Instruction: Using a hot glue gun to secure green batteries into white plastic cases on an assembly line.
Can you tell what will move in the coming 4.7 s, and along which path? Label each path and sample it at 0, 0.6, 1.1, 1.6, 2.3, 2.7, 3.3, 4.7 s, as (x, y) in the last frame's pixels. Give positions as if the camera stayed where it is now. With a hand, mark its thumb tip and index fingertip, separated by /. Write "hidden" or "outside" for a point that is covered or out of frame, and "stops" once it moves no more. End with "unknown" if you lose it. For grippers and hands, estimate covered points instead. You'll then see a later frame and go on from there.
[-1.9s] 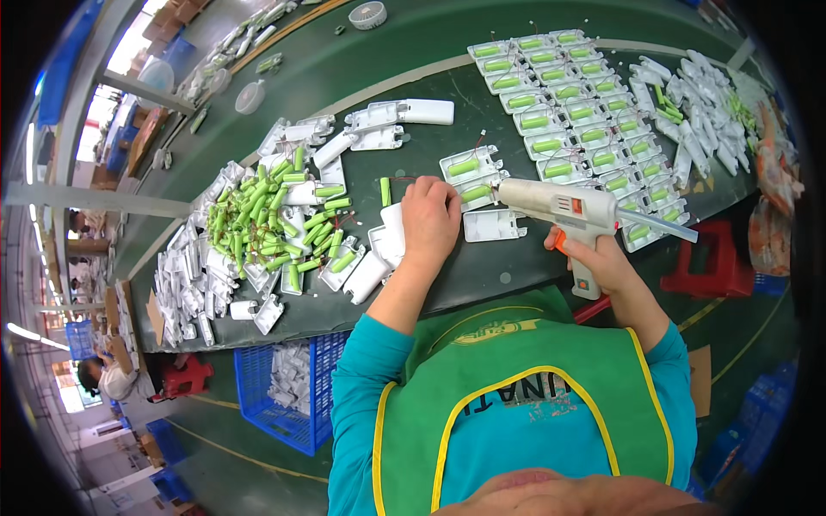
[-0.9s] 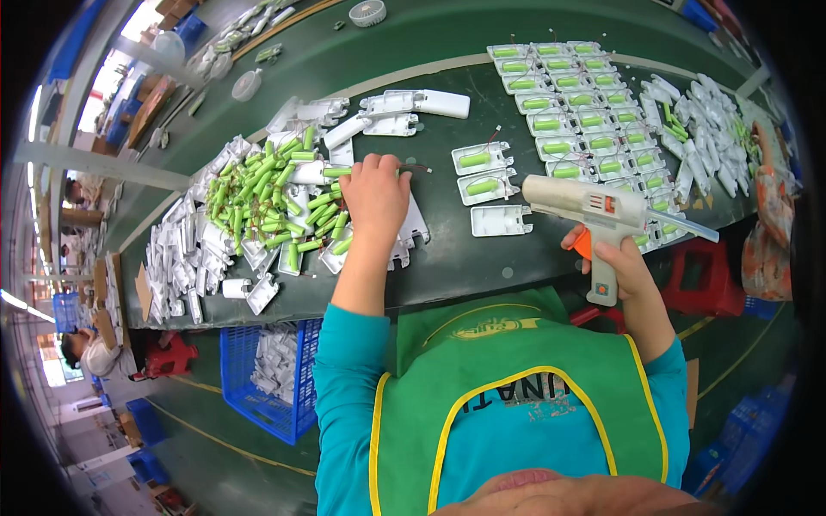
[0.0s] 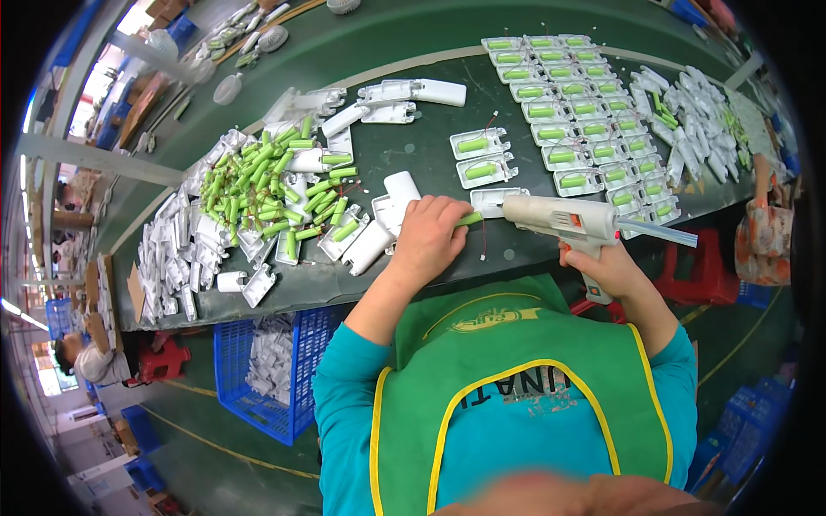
hot glue gun: (573, 221) (588, 222) (582, 222) (580, 218) (626, 215) (659, 219) (682, 228) (655, 235)
white case with green battery: (487, 170) (487, 170) (487, 170) (487, 170) (487, 170) (487, 170) (485, 170) (592, 211)
white plastic case: (493, 203) (493, 203) (506, 197) (503, 198) (501, 195) (497, 195) (497, 194) (597, 234)
green battery: (469, 219) (498, 204) (499, 197) (500, 199) (494, 196) (491, 195) (489, 195) (591, 234)
left hand: (460, 228)/(468, 211) (491, 216)/(493, 203) (493, 206)/(489, 199) (493, 203)/(490, 197) (501, 221)/(495, 145) (464, 185)/(462, 176) (467, 187)/(463, 185) (568, 223)/(568, 216)
right hand: (568, 260)/(563, 233) (587, 263)/(575, 228) (580, 256)/(568, 231) (573, 253)/(567, 230) (620, 250)/(601, 234) (657, 253)/(634, 233) (684, 266)/(663, 240) (640, 263)/(629, 239)

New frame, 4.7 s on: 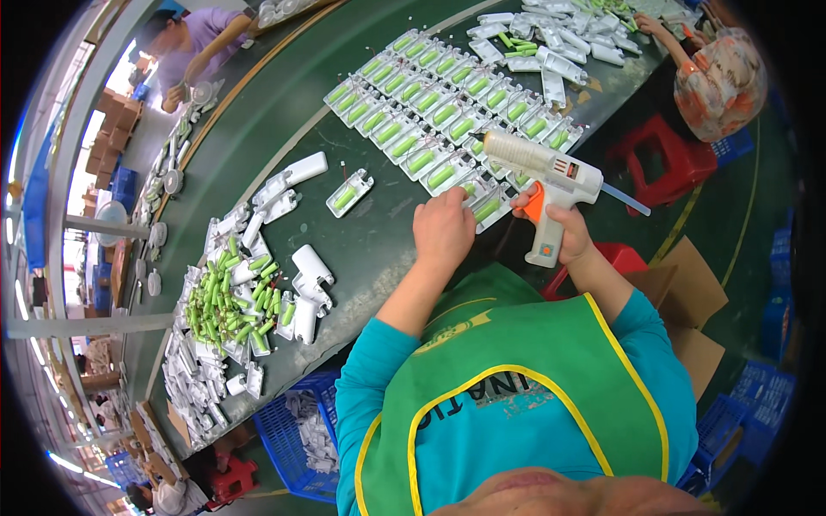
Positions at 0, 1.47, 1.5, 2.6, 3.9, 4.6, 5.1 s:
hot glue gun: (552, 170) (526, 137) (526, 136) (516, 146) (516, 142) (514, 147) (508, 150)
white case with green battery: (475, 190) (446, 193) stops
white plastic case: (490, 208) (446, 216) stops
white plastic case: (305, 169) (316, 166) (316, 166) (390, 206) (355, 227) (346, 234) (335, 198)
white plastic case: (271, 190) (271, 190) (271, 190) (358, 214) (327, 220) stops
white plastic case: (280, 206) (280, 206) (280, 206) hidden (362, 259) (362, 268) (362, 268)
left hand: (465, 212)/(461, 206) (341, 190)/(331, 161) (338, 194)/(326, 155) (372, 230)/(361, 197) (385, 275)/(368, 256) (334, 243)/(340, 236) (341, 214)/(337, 213)
right hand: (550, 208)/(530, 191) (540, 180)/(516, 162) (540, 179)/(516, 161) (530, 190)/(504, 174) (532, 191)/(506, 171) (528, 191)/(503, 175) (524, 191)/(498, 177)

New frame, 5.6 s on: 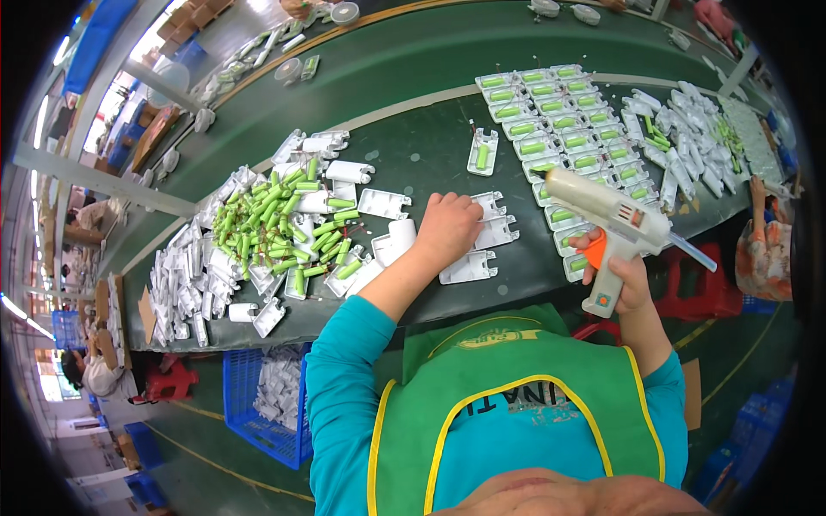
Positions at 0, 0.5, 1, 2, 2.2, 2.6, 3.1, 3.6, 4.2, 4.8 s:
hot glue gun: (617, 217) (602, 196) (583, 197) (543, 205) (549, 203) (544, 208) (551, 210) (563, 217) (554, 209) (555, 214)
white plastic case: (467, 267) (467, 267) (467, 267) (499, 256) stops
green battery: hidden hidden hidden hidden hidden hidden (347, 231) (477, 204) stops
left hand: (477, 227)/(475, 220) (491, 178)/(470, 149) (458, 180)/(457, 147) (484, 283)/(485, 268) (442, 268)/(440, 256) (348, 281)/(347, 272) (353, 239)/(340, 227) (476, 212)/(473, 200) (464, 209)/(460, 205) (465, 210)/(461, 207)
right hand: (613, 257)/(595, 224) (602, 238)/(582, 203) (588, 232)/(567, 210) (543, 237)/(540, 232) (550, 236)/(549, 231) (546, 243)/(536, 233) (549, 240)/(540, 233) (560, 246)/(551, 239) (551, 241)/(542, 232) (551, 246)/(546, 234)

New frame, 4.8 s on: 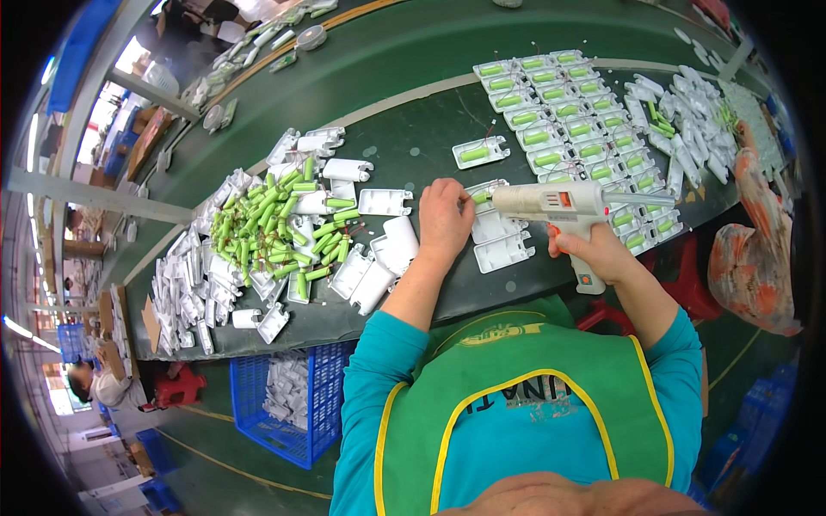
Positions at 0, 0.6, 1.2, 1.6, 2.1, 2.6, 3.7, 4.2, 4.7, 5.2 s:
hot glue gun: (561, 205) (569, 210) (574, 210) (555, 226) (570, 226) (578, 226) (589, 229) (572, 258) (579, 259) (586, 250)
white plastic case: (496, 226) (496, 226) (496, 226) (496, 226) (496, 226) (503, 223) (487, 244) stops
white plastic case: (385, 201) (385, 201) (385, 201) (385, 201) (385, 201) (385, 201) (385, 201) (395, 201) (413, 208) (511, 275)
green battery: hidden hidden (320, 202) (463, 277) (474, 257) (502, 227) (485, 226) stops
left hand: (467, 203)/(463, 200) (347, 216)/(349, 213) (340, 190)/(332, 184) (463, 274)/(467, 256) (471, 253)/(468, 242) (490, 229)/(487, 220) (382, 211)/(385, 198) (371, 205)/(378, 199) (396, 230)/(395, 226) (493, 296)/(499, 288)
right hand: (559, 239)/(552, 226) (576, 244)/(556, 221) (578, 247)/(563, 233) (557, 263)/(548, 251) (571, 265)/(566, 252) (577, 263)/(567, 248) (593, 267)/(574, 242) (571, 296)/(559, 270) (577, 298)/(571, 275) (587, 285)/(572, 259)

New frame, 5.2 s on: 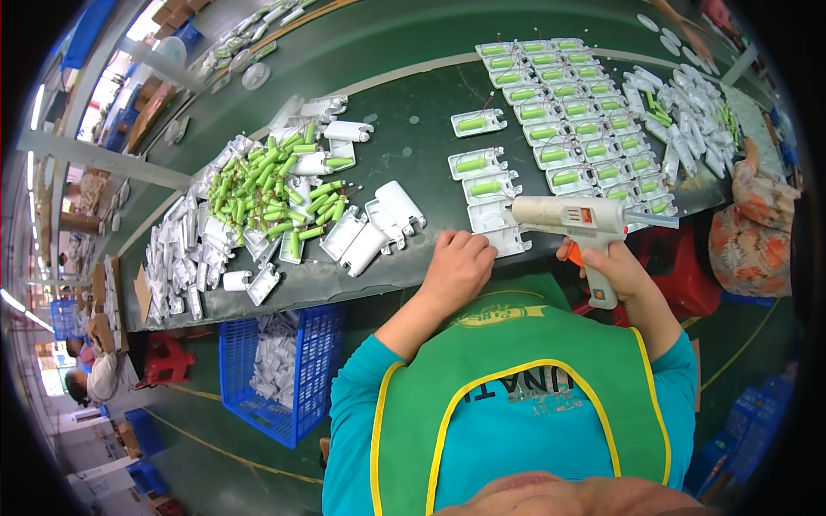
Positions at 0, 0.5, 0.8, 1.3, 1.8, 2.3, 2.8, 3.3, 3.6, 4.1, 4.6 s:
hot glue gun: (581, 219) (569, 195) (570, 193) (573, 197) (584, 202) (578, 211) (569, 202) (573, 209) (584, 203) (582, 211) (569, 226)
white plastic case: (492, 215) (492, 215) (492, 215) (492, 215) (492, 215) (502, 185) (493, 188) stops
white plastic case: (506, 241) (495, 219) stops
green battery: hidden hidden hidden (300, 174) (475, 196) (490, 191) stops
left hand: (487, 264)/(493, 255) (479, 237)/(476, 222) (346, 218)/(335, 210) (306, 177)/(303, 163) (477, 204)/(475, 196) (475, 196)/(474, 190) (474, 195)/(471, 191) (472, 197)/(474, 185) (362, 201)/(361, 198) (332, 204)/(332, 202) (318, 165)/(309, 157)
right hand: (582, 254)/(567, 229) (574, 225)/(562, 212) (577, 225)/(562, 212) (574, 231)/(561, 213) (582, 236)/(568, 215) (578, 245)/(565, 224) (564, 234)/(556, 220) (566, 240)/(560, 228) (592, 236)/(574, 218) (585, 248)/(569, 229) (568, 265)/(556, 246)

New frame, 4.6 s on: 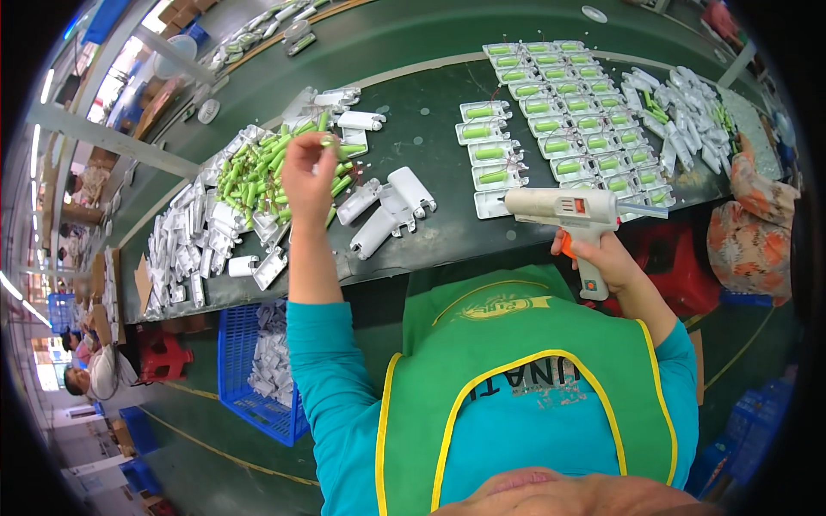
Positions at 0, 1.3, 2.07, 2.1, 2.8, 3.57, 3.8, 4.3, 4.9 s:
hot glue gun: (573, 209) (592, 217) (579, 219) (579, 221) (610, 207) (614, 200) (618, 198) (625, 197) (631, 191)
white case with green battery: (485, 111) (485, 111) (485, 111) (485, 111) (486, 93) (469, 57) (473, 55) (468, 59) (465, 50)
white plastic case: (481, 132) (481, 132) (481, 132) (481, 132) (483, 111) (470, 72) (472, 70) (476, 74) (473, 62)
white plastic case: (494, 152) (494, 152) (494, 152) (494, 152) (498, 131) (483, 89) (488, 87) (483, 92) (484, 79)
white plastic case: (498, 177) (498, 177) (498, 177) (498, 177) (504, 156) (492, 110) (493, 108) (486, 114) (494, 101)
white plastic case: (494, 204) (510, 203) (504, 204) (504, 204) (508, 180) (498, 129) (500, 129) (492, 135) (499, 119)
green battery: (476, 133) (476, 133) (476, 133) (476, 133) (478, 112) (465, 72) (468, 69) (475, 73) (469, 64)
green battery: (489, 154) (489, 154) (489, 154) (489, 154) (492, 132) (479, 90) (484, 88) (476, 95) (478, 82)
green battery: (493, 178) (493, 178) (493, 178) (493, 178) (499, 156) (488, 110) (486, 109) (482, 114) (485, 105)
green battery: (327, 142) (502, 204) (500, 203) (501, 204) (500, 180) (492, 129) (491, 130) (488, 132) (493, 117)
left hand: (334, 146)/(325, 138) (494, 211)/(494, 203) (490, 211)/(486, 203) (489, 211)/(486, 203) (510, 201)/(504, 137) (502, 150)/(491, 92) (498, 128)/(481, 81) (458, 74)/(451, 63) (506, 141)/(496, 87)
right hand: (574, 245)/(561, 230) (592, 250)/(578, 233) (576, 250)/(568, 240) (575, 252)/(568, 242) (609, 238)/(591, 225) (614, 230)/(592, 213) (617, 229)/(598, 217) (622, 228)/(603, 215) (631, 226)/(609, 210)

